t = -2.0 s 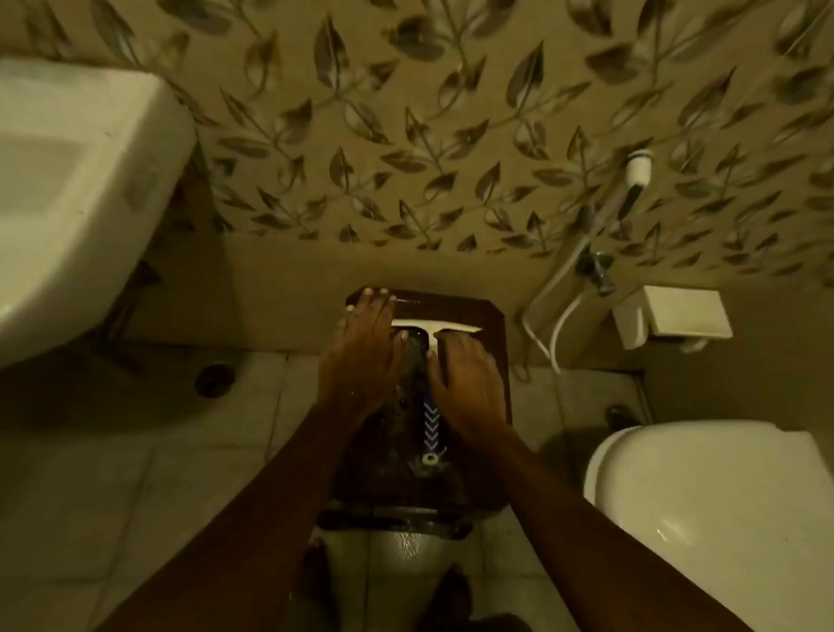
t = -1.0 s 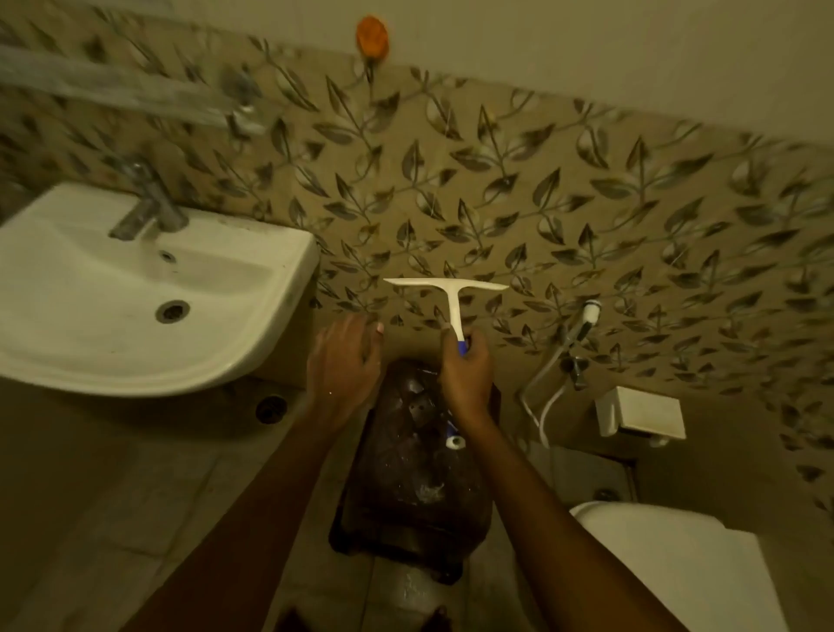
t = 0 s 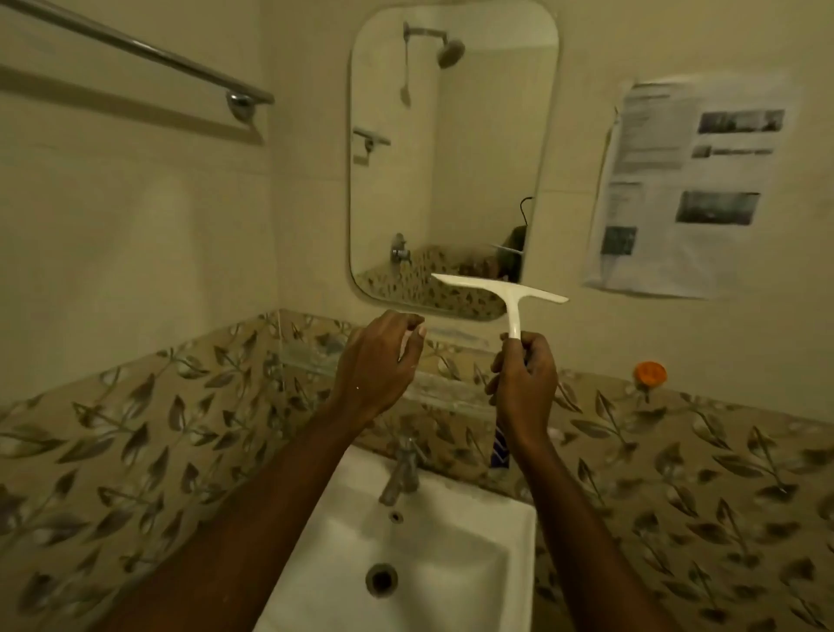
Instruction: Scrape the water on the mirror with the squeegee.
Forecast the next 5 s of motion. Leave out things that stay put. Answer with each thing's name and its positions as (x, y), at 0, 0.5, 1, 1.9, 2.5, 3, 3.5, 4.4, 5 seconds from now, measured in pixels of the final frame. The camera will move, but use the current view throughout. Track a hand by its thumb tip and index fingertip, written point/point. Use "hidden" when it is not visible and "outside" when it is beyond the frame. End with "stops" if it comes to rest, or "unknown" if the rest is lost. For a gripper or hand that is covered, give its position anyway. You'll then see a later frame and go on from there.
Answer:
white squeegee with blue patterned handle: (515, 339) (463, 216) (484, 108) (473, 153) (490, 117) (493, 65) (474, 169) (492, 73) (490, 80)
left hand: (420, 330)/(420, 325) (358, 187)/(356, 181) (343, 94)/(344, 98) (339, 63)/(353, 93) (345, 62)/(351, 106) (339, 63)/(347, 103) (340, 75)/(353, 107) (340, 80)/(353, 109) (339, 84)/(352, 114)
right hand: (511, 342)/(501, 346) (457, 201)/(461, 198) (486, 84)/(486, 94) (474, 124)/(478, 145) (489, 79)/(492, 110) (484, 23)/(498, 27) (475, 151)/(474, 173) (492, 21)/(487, 67) (490, 29)/(488, 74)

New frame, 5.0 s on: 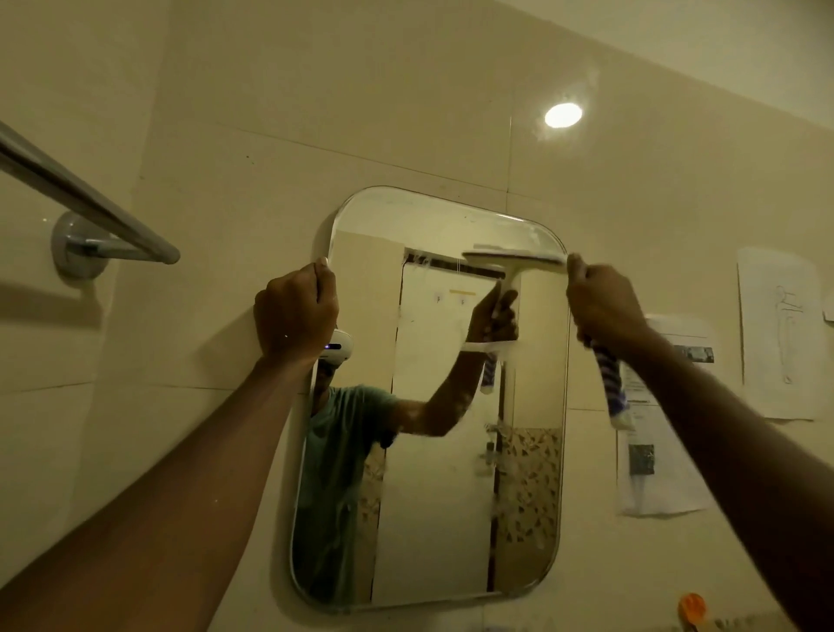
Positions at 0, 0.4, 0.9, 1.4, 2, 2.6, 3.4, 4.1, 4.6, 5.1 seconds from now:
white squeegee with blue patterned handle: (586, 306) (576, 430) (571, 429) (583, 416) (575, 451) (590, 489) (554, 610) (536, 293) (506, 414) (527, 330)
left hand: (315, 258)/(317, 298) (314, 260)/(315, 298) (316, 260)/(320, 294) (311, 290)/(314, 327) (305, 339)/(306, 373) (306, 351)/(305, 377) (305, 358)/(301, 381) (303, 257)/(318, 291) (315, 249)/(322, 288) (317, 250)/(323, 287)
right hand: (571, 254)/(564, 296) (557, 382)/(548, 423) (553, 382)/(544, 427) (564, 363)/(558, 409) (559, 402)/(551, 445) (576, 441)/(566, 484) (545, 570)/(534, 618) (527, 235)/(513, 284) (491, 366)/(482, 417) (510, 282)/(504, 324)

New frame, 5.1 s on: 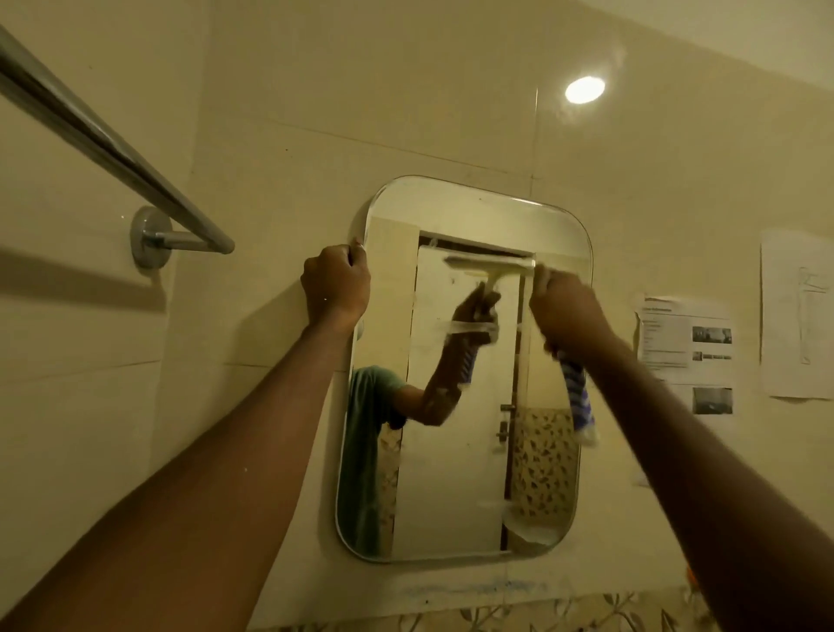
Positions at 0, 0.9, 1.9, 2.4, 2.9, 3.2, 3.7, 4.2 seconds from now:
white squeegee with blue patterned handle: (551, 313) (523, 445) (535, 432) (545, 458) (541, 535) (504, 316) (466, 365) (468, 304)
left hand: (354, 239)/(360, 273) (357, 248)/(355, 285) (357, 292)/(351, 325) (354, 330)/(344, 359) (354, 335)/(344, 369) (337, 330)/(350, 369) (325, 326)/(349, 367) (325, 329)/(349, 375)
right hand: (536, 267)/(530, 307) (515, 398)/(502, 444) (524, 392)/(511, 434) (536, 412)/(520, 453) (529, 492)/(513, 534) (494, 261)/(485, 306) (457, 316)/(446, 361) (453, 254)/(443, 288)

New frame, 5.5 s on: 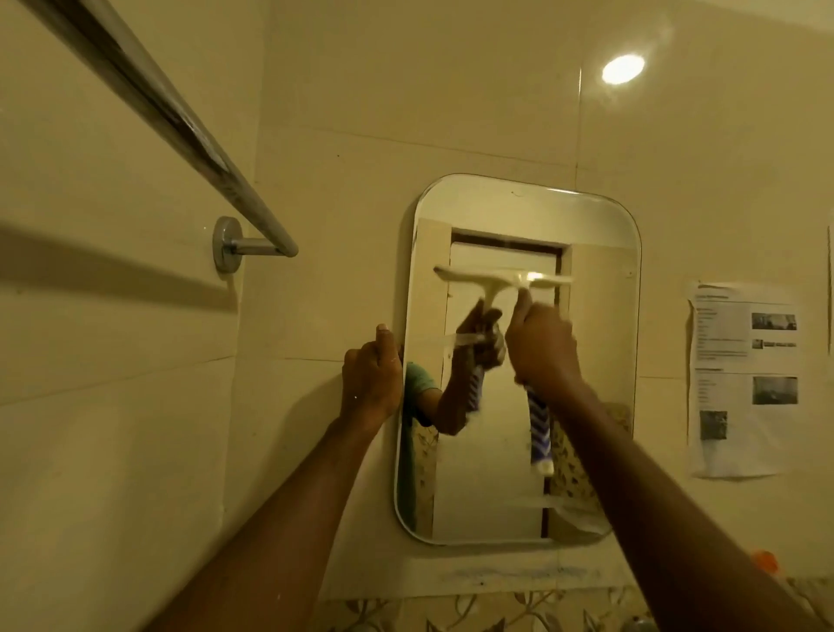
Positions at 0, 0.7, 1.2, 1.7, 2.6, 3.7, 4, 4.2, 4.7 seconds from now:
white squeegee with blue patterned handle: (528, 332) (515, 403) (493, 475) (501, 483) outside (593, 627) (602, 562) outside outside
left hand: (381, 321)/(405, 358) (379, 324)/(403, 362) (381, 321)/(398, 358) (380, 325)/(391, 355) (396, 348)/(406, 371) stops
right hand: (520, 289)/(508, 333) (503, 356)/(493, 399) (482, 437)/(472, 472) (491, 445)/(480, 482) (482, 602)/outside (578, 573)/outside (585, 522)/(582, 573) (598, 595)/outside (619, 590)/outside

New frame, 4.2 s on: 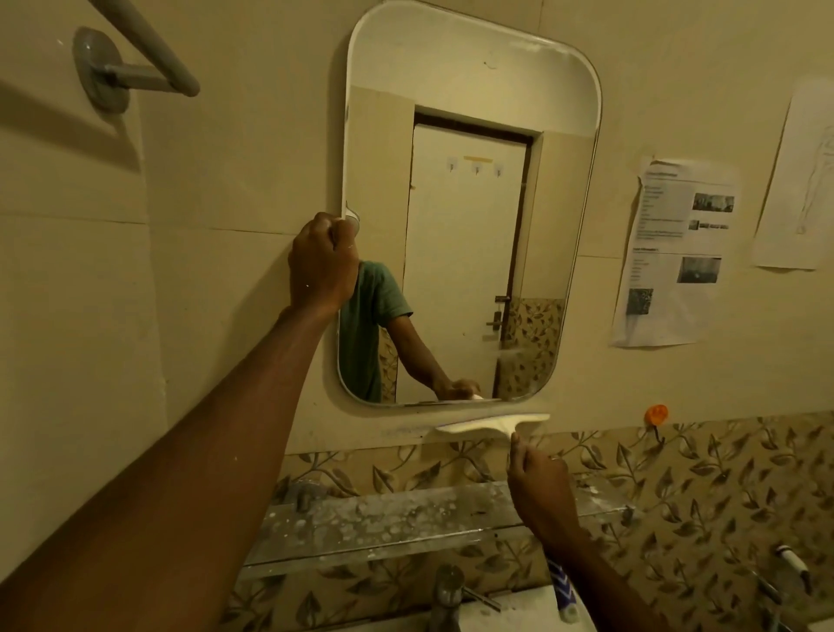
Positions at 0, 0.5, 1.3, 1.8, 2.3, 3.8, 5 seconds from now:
white squeegee with blue patterned handle: (524, 472) (543, 467) (457, 332) (512, 244) (544, 188) (616, 118) (564, 212)
left hand: (340, 220)/(347, 236) (336, 222)/(345, 237) (330, 218)/(339, 238) (328, 209)/(344, 237) (325, 203)/(343, 236) (326, 212)/(336, 236) (323, 200)/(336, 237)
right hand: (517, 435)/(510, 476) (534, 430)/(527, 471) (439, 322)/(442, 331) (496, 231)/(500, 246) (535, 168)/(542, 201) (608, 66)/(591, 103) (554, 165)/(541, 203)

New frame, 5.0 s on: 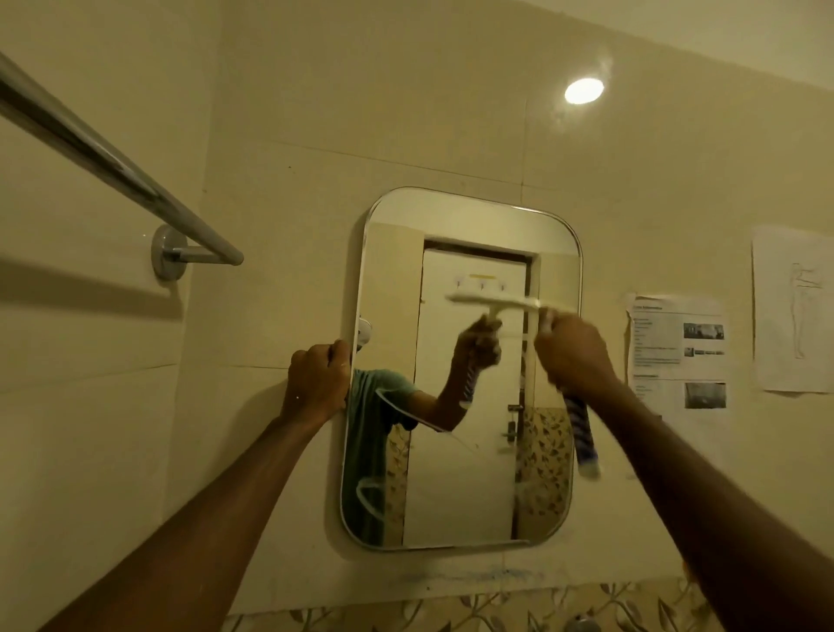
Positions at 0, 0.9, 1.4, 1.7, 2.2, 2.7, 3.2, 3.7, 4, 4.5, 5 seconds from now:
white squeegee with blue patterned handle: (556, 352) (499, 270) (474, 235) (457, 359) (454, 343) (519, 396) (568, 381) (547, 371) (512, 500) (461, 478) (437, 429)
left hand: (337, 340)/(347, 372) (336, 333)/(347, 363) (332, 333)/(339, 364) (320, 332)/(349, 362) (319, 333)/(348, 362) (317, 338)/(346, 366) (320, 341)/(349, 365) (317, 343)/(349, 367) (322, 345)/(353, 370) (322, 344)/(350, 369) (316, 344)/(348, 369)
right hand: (542, 311)/(535, 344) (484, 237)/(482, 256) (457, 197)/(456, 219) (434, 335)/(435, 352) (433, 323)/(431, 339) (511, 362)/(500, 396) (558, 346)/(548, 377) (538, 333)/(527, 368) (505, 473)/(490, 500) (452, 454)/(440, 478) (422, 406)/(423, 422)

